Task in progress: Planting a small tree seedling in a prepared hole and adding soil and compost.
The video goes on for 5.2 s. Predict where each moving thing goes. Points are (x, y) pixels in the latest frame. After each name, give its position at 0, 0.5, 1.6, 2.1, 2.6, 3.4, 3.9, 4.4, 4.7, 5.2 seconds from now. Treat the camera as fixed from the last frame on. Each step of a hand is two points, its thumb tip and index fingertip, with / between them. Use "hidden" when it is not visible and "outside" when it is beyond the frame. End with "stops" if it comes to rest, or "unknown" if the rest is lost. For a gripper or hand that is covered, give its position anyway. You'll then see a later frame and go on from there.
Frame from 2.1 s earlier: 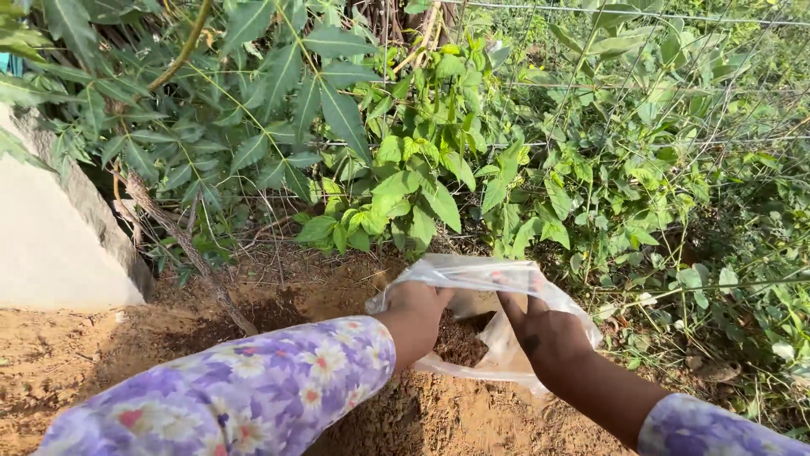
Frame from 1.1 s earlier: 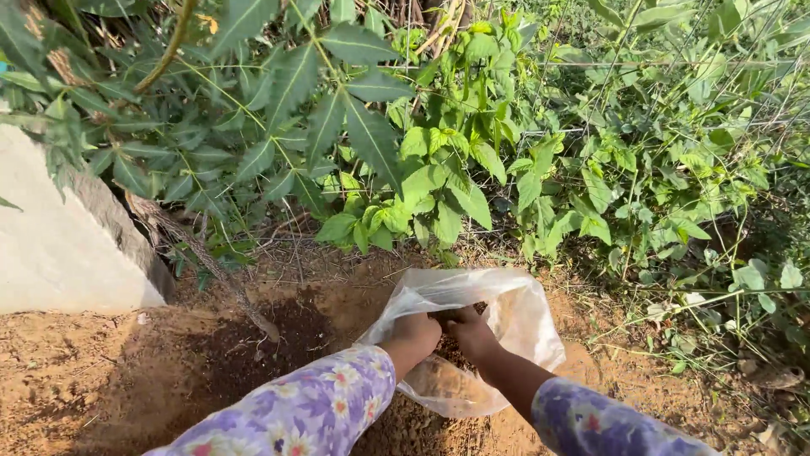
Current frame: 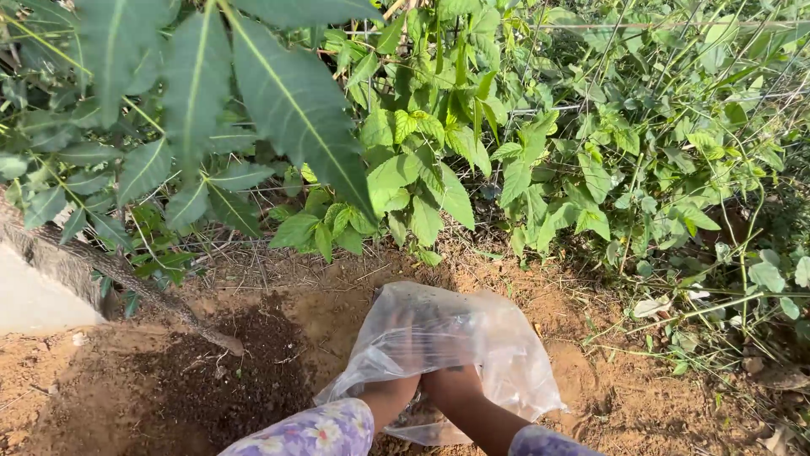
left hand: (421, 339)/(405, 312) (430, 342)/(418, 316) (420, 349)/(434, 359) (324, 298)/(339, 318) (268, 232)/(273, 247) (165, 326)/(144, 331) (126, 246)/(125, 247) (135, 285)/(131, 276) (175, 321)/(167, 303) (209, 342)/(205, 317)
right hand: (422, 348)/(432, 320) (430, 359)/(425, 342) (433, 360)/(416, 347) (311, 306)/(299, 293) (240, 203)/(226, 208) (245, 286)/(255, 284) (240, 234)/(234, 234) (247, 264)/(243, 247) (236, 304)/(215, 271) (270, 316)/(265, 298)

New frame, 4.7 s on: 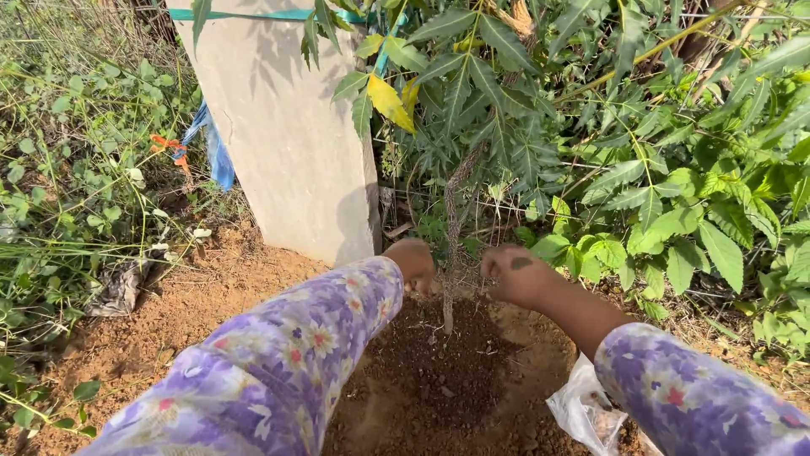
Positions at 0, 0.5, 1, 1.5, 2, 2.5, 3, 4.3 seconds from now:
clear plastic bag of compost: (595, 410) (595, 410) (595, 410) (663, 423) (665, 407) (690, 393) (723, 367) (695, 436)
left hand: (419, 295)/(410, 281) (451, 318)/(444, 299) (544, 349)/(539, 334) outside (613, 396)/(637, 374) (586, 365)/(624, 333) (594, 393)/(612, 345) (640, 410)/(634, 393)
right hand: (496, 296)/(486, 268) (524, 313)/(517, 300) (622, 375)/(611, 360) (683, 445)/(650, 413) (694, 426)/(663, 385) (708, 363)/(673, 323) (712, 353)/(678, 313) outside/(662, 413)

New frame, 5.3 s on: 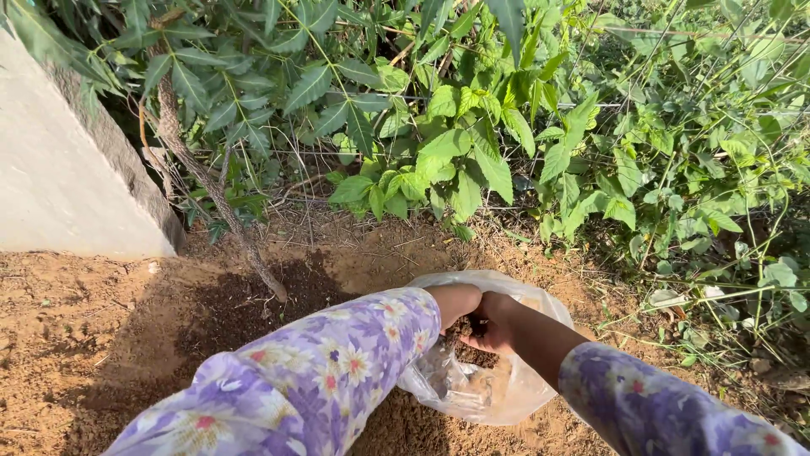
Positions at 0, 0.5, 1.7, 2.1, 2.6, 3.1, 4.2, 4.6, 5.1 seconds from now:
left hand: (473, 311)/(467, 307) (471, 308)/(467, 315) (275, 239)/(275, 245) (206, 234)/(199, 236) (223, 234)/(236, 206) (254, 257)/(246, 228) (375, 274)/(383, 264) (366, 348)/(350, 354) (208, 326)/(203, 322)
right hand: (470, 298)/(459, 313) (463, 296)/(446, 309) (291, 242)/(292, 233) (336, 231)/(337, 235) (287, 188)/(281, 161) (286, 262)/(268, 223) (401, 281)/(402, 261) (403, 305)/(396, 286) (329, 290)/(299, 282)

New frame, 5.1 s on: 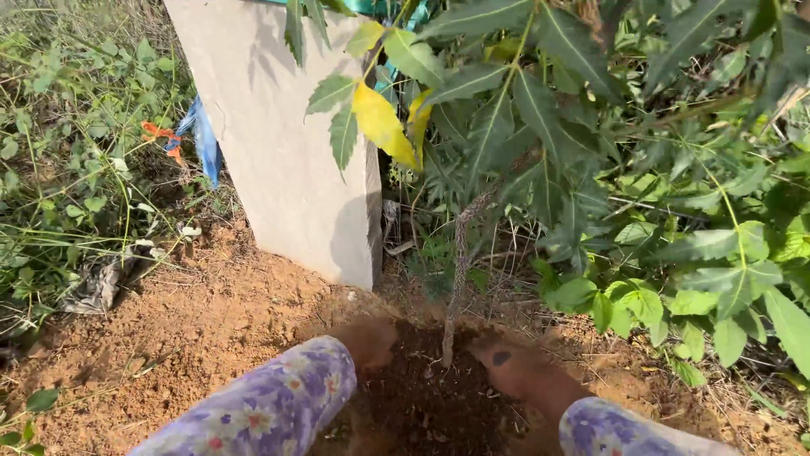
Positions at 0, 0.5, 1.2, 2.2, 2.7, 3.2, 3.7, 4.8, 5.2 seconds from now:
left hand: (382, 358)/(377, 352) (357, 365)/(361, 356) (368, 370)/(364, 366) (394, 355)/(422, 320) (402, 361)/(422, 319) (406, 396)/(432, 344) (403, 373)/(428, 330) outside/(494, 428) (548, 431)/(567, 393)
right hand: (502, 367)/(469, 346) (480, 351)/(436, 326) (476, 435)/(469, 382) (482, 365)/(455, 335) (485, 362)/(466, 325) (460, 431)/(445, 380) (493, 393)/(465, 372) (540, 402)/(518, 346) outside/(645, 424)

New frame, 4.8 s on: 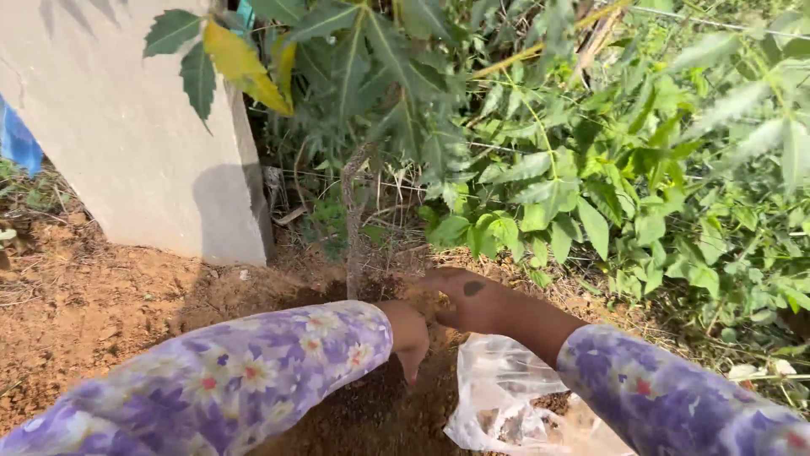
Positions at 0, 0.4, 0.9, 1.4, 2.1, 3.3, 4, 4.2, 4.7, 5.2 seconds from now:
clear plastic bag of compost: (525, 403) (525, 403) (526, 401) (526, 390) (574, 313) (520, 345) (518, 377) stops
left hand: (406, 385)/(405, 361) (448, 348)/(459, 315) (521, 368)/(504, 364) (534, 391)/(537, 347) (532, 342)/(562, 293) (530, 362)/(529, 364) (541, 344)/(534, 343) (528, 367)/(530, 363) (553, 383)/(538, 369) (515, 332)/(510, 342)
right hand: (439, 327)/(416, 285) (535, 356)/(516, 323) (582, 382)/(567, 360) (592, 403)/(571, 397) (628, 366)/(615, 292) (575, 372)/(567, 373) (547, 396)/(548, 350) (545, 403)/(546, 354) (534, 376)/(527, 358) (533, 345)/(532, 348)

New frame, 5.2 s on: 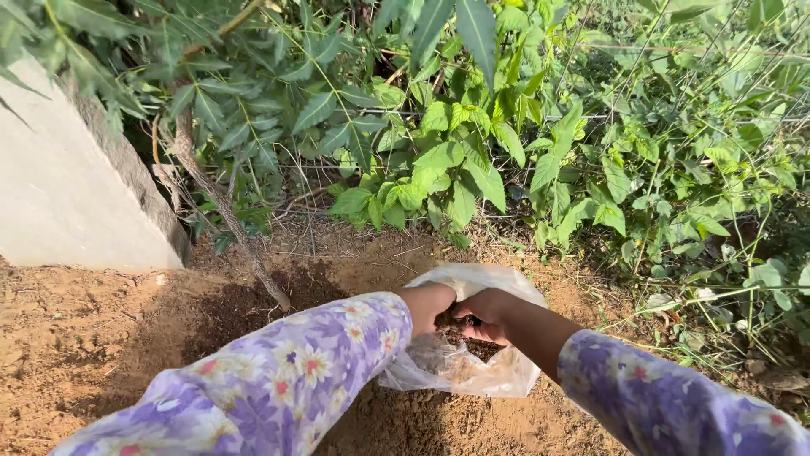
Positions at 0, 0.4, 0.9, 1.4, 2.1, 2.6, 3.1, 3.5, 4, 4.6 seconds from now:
clear plastic bag of compost: (468, 336) (468, 336) (468, 336) (468, 336) (468, 336) (468, 336) (468, 336) (468, 336) (426, 339) (341, 274)
left hand: (450, 300)/(448, 311) (389, 260)/(382, 264) (251, 295)/(253, 306) (190, 294)/(177, 294) (205, 231)/(203, 226) (204, 246)/(194, 237) (256, 338)/(241, 311) (361, 309)/(342, 293) (395, 286)/(382, 288) (281, 238)/(282, 224)
right hand: (456, 310)/(457, 313) (393, 268)/(393, 269) (302, 249)/(308, 238) (333, 240)/(323, 241) (307, 228)/(302, 224) (295, 220)/(297, 207) (354, 279)/(335, 246) (501, 265)/(520, 235) (435, 285)/(443, 290) (373, 252)/(371, 247)

